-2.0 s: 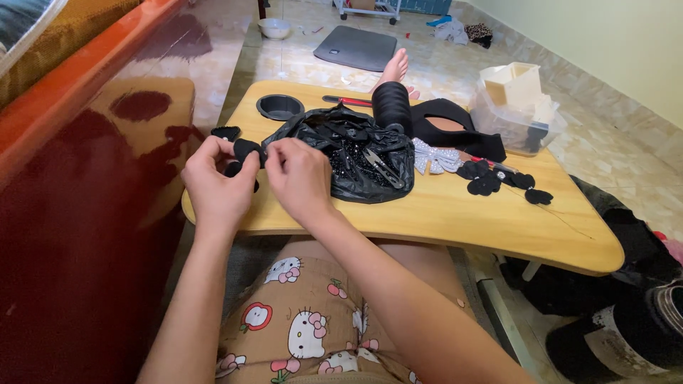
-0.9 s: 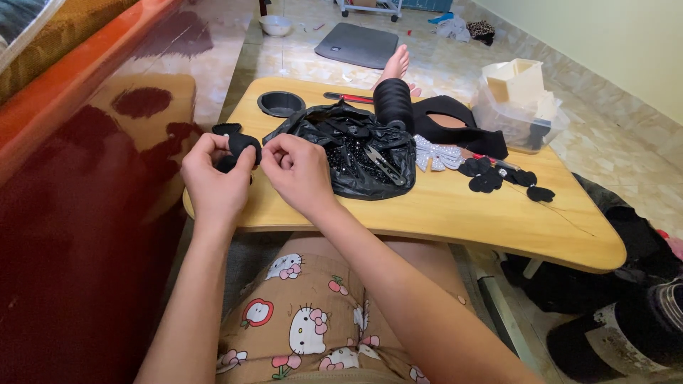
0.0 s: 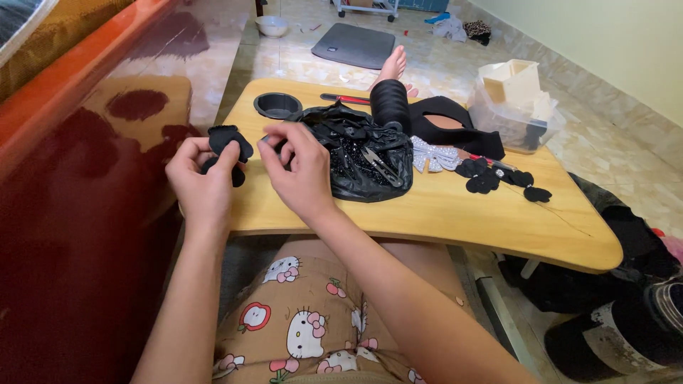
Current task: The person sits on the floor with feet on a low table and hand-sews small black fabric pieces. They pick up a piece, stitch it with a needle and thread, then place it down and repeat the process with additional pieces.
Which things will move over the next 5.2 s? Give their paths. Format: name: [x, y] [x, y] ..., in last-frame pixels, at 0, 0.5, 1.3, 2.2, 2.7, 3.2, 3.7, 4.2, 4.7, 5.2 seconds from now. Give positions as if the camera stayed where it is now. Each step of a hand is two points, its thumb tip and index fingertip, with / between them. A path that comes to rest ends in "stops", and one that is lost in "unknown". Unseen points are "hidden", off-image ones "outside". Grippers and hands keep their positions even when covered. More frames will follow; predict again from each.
black fabric bow with bead: [231, 151] [239, 155] [249, 154] [256, 159] [261, 158] [263, 159] [273, 149] [261, 158] [257, 155] [254, 152]
sewing needle with thread: [261, 140] [261, 144] [264, 138] [230, 144] [246, 139] [249, 146] hidden hidden hidden [261, 154]
left hand: [234, 142]/[229, 142] [247, 150]/[240, 150] [248, 144]/[244, 141] [217, 132]/[228, 144] [245, 136]/[250, 140] [250, 144]/[255, 152] [222, 138]/[228, 147] [238, 137]/[242, 135] [246, 143]/[243, 148] [244, 142]/[241, 145]
right hand: [264, 144]/[267, 130] [269, 140]/[267, 145] [266, 137]/[271, 159] [273, 136]/[272, 165] [274, 134]/[276, 163] [269, 139]/[274, 166] [286, 132]/[286, 154] [272, 135]/[273, 161] [290, 124]/[292, 153] [264, 150]/[264, 157]

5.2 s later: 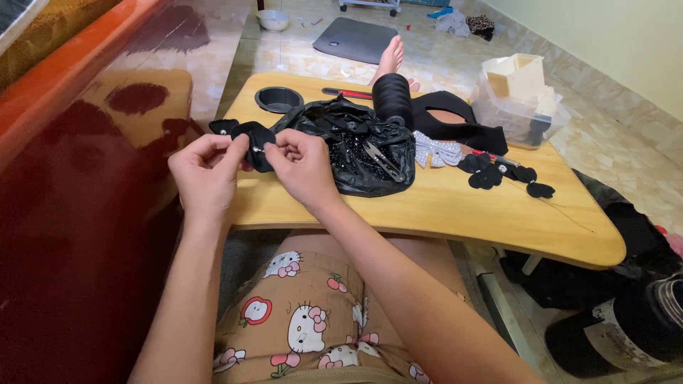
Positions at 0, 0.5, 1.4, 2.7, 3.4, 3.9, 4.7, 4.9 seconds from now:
black fabric bow with bead: [256, 147] [243, 144] [248, 146] [244, 152] [230, 150] [229, 160] [229, 145] [230, 144]
sewing needle with thread: [263, 149] [258, 149] [254, 146] [249, 154] [260, 158] [262, 150] [266, 137] hidden
left hand: [246, 137]/[243, 140] [231, 135]/[230, 139] [237, 138]/[236, 139] [236, 140]/[236, 143] [219, 141]/[219, 147] stops
right hand: [266, 145]/[266, 152] [269, 152]/[261, 148] [257, 148]/[261, 140] [254, 157]/[256, 158] [263, 159]/[266, 167] [257, 166]/[251, 157] [269, 135]/[265, 145] [262, 136]/[255, 141]

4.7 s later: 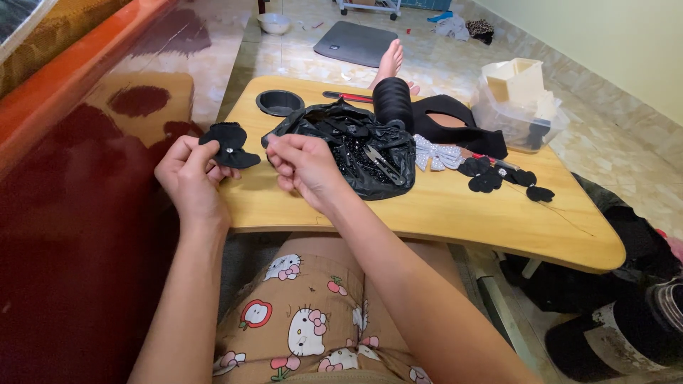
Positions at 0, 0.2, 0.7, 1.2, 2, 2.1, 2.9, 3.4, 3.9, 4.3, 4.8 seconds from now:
black fabric bow with bead: [229, 148] [230, 148] [258, 136] [230, 128] [242, 132] [242, 131] [241, 137] [233, 128] [250, 138] [235, 134] [268, 150]
sewing needle with thread: [267, 141] hidden hidden hidden [263, 142] [263, 141] [252, 145] [275, 133] [265, 149] [299, 122] hidden
left hand: [217, 143]/[217, 153] [218, 144]/[216, 154] [259, 151]/[257, 157] [233, 143]/[235, 146] [245, 149]/[247, 150] [244, 148]/[247, 150] [238, 150]/[241, 158] [242, 144]/[242, 151] [254, 151]/[255, 159] [237, 148]/[237, 159] [259, 152]/[259, 168]
right hand: [269, 138]/[266, 149] [263, 140]/[256, 145] [265, 144]/[267, 146] [304, 126]/[296, 139] [271, 140]/[265, 139] [270, 140]/[265, 140] [256, 152]/[256, 153] [281, 131]/[275, 135] [265, 150]/[261, 141] [301, 118]/[301, 142] [267, 137]/[271, 148]

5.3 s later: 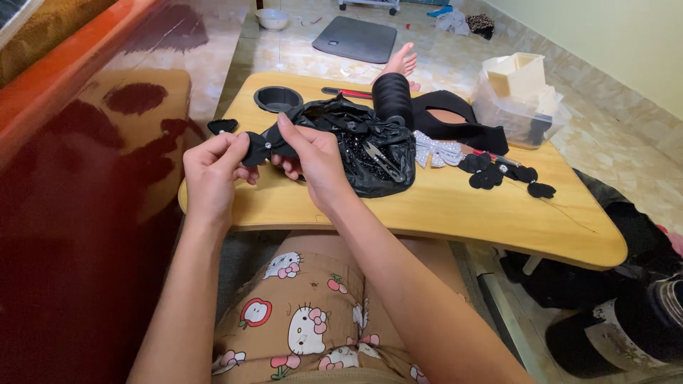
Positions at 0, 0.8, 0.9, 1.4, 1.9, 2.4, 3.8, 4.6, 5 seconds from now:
black fabric bow with bead: [267, 145] [270, 145] [270, 146] [274, 147] [277, 156] [265, 147] [229, 159] stops
black butterfly-shaped fabric piece: [486, 178] [486, 178] [486, 178] [486, 178] [486, 178] [486, 178] [486, 178] [478, 162] [474, 190]
sewing needle with thread: hidden hidden hidden hidden hidden hidden hidden [482, 152] [512, 162]
left hand: [245, 134]/[254, 151] [244, 136]/[254, 151] [246, 137]/[256, 153] [243, 136]/[253, 155] [250, 140]/[258, 158] [222, 126]/[250, 151] [321, 112]/[310, 120] [461, 178]/[454, 155] [447, 205]/[450, 201]
right hand: [276, 117]/[268, 141] [263, 139]/[268, 141] [265, 140]/[268, 142] [303, 112]/[292, 126] [284, 127]/[281, 131] [264, 141]/[268, 155] [540, 141]/[538, 146] [486, 159]/[484, 153] [519, 167]/[518, 160]

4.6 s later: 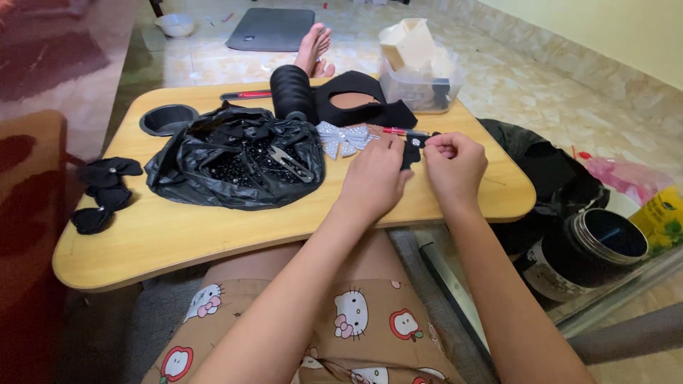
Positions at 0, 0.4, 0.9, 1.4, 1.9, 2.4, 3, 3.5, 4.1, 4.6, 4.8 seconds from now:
black butterfly-shaped fabric piece: [409, 157] [408, 186] [411, 188] [417, 172] [412, 168] stops
black fabric bow with bead: hidden hidden hidden hidden [292, 128] [289, 123] [312, 137] [308, 139] [313, 128] [286, 125] [282, 124]
sewing needle with thread: [426, 144] [455, 150] [448, 155] [448, 159] [448, 162] hidden hidden hidden hidden [301, 137] [304, 135]
left hand: [407, 173]/[397, 151] [396, 201]/[399, 197] [407, 201]/[401, 203] [398, 171]/[416, 170] [280, 146]/[282, 137] [270, 114]/[274, 114] [282, 131]/[292, 135] [296, 133]/[298, 136] [314, 139]/[310, 133] [274, 129]/[279, 127] [265, 126]/[273, 124]
right hand: [430, 150]/[428, 144] [462, 154]/[460, 147] [454, 164]/[450, 159] [452, 166]/[449, 160] [453, 169]/[450, 162] [372, 139]/[369, 127] [318, 129]/[317, 132] [313, 124]/[309, 128] [317, 117]/[311, 120] [303, 133]/[306, 139] [307, 130]/[305, 139]

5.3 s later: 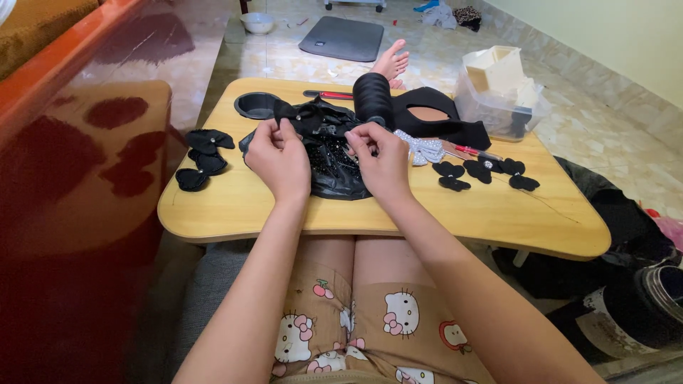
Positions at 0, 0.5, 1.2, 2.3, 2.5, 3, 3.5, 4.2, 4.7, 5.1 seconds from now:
black fabric bow with bead: [298, 117] [313, 122] [335, 137] [323, 138] [330, 140] [330, 143] [327, 147] [310, 137] [320, 142] [332, 139]
sewing needle with thread: [346, 134] [353, 127] [356, 126] [348, 125] [350, 132] [352, 131] [347, 136] [393, 114] [365, 134] hidden
left hand: [281, 123]/[289, 127] [294, 131]/[300, 137] [351, 135]/[344, 145] [336, 137]/[336, 148] [339, 140]/[339, 150] [349, 141]/[351, 139] [347, 142]/[350, 139] [324, 133]/[326, 129] [340, 132]/[345, 128] [341, 131]/[346, 125]
right hand: [349, 130]/[346, 139] [356, 124]/[351, 135] [361, 123]/[347, 139] [348, 126]/[356, 129] [353, 130]/[352, 143] [356, 128]/[359, 139] [347, 134]/[353, 141] [397, 113]/[392, 126] [375, 122]/[364, 134] [344, 131]/[348, 133]

